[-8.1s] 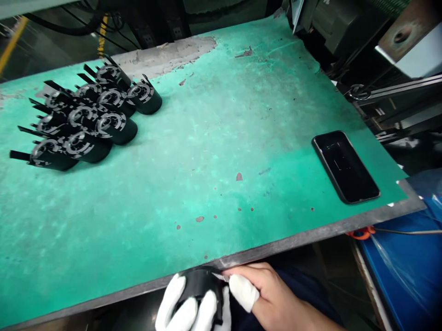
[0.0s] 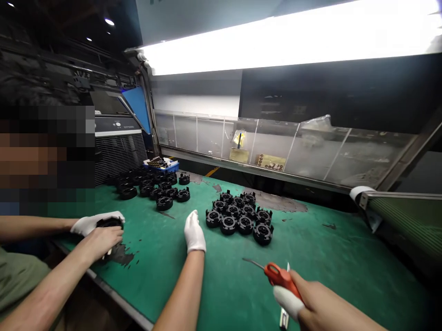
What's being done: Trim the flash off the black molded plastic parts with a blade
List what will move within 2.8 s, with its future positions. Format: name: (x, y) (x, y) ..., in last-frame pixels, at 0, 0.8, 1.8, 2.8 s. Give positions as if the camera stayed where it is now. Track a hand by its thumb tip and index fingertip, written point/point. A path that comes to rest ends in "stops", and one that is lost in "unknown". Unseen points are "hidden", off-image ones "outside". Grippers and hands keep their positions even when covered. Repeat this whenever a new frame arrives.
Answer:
orange air blow gun: (279, 277) (268, 218) (276, 206) (252, 201)
left hand: (200, 210)/(199, 208) (215, 202)/(216, 200) (213, 201)/(214, 199) (213, 193)/(216, 194)
right hand: (278, 287)/(280, 290) (268, 225)/(279, 228) (275, 217)/(285, 221) (251, 208)/(259, 214)

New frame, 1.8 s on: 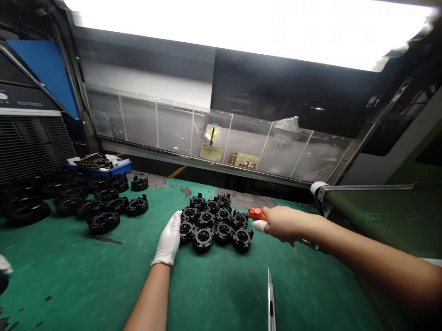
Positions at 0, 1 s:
orange air blow gun: (258, 215) (229, 211)
left hand: (179, 216)/(181, 212) (179, 204)/(184, 204)
right hand: (258, 230)/(267, 230) (229, 221)/(238, 225)

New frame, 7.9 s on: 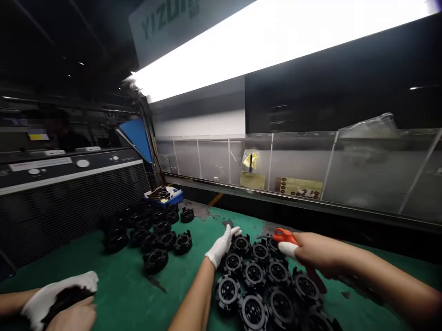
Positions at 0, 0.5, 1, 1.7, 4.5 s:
orange air blow gun: (285, 238) (267, 249) (305, 254) (317, 265) hidden
right hand: (286, 251)/(293, 257) (269, 263)/(282, 267) (306, 269)/(326, 282) (320, 280)/(340, 293) unknown

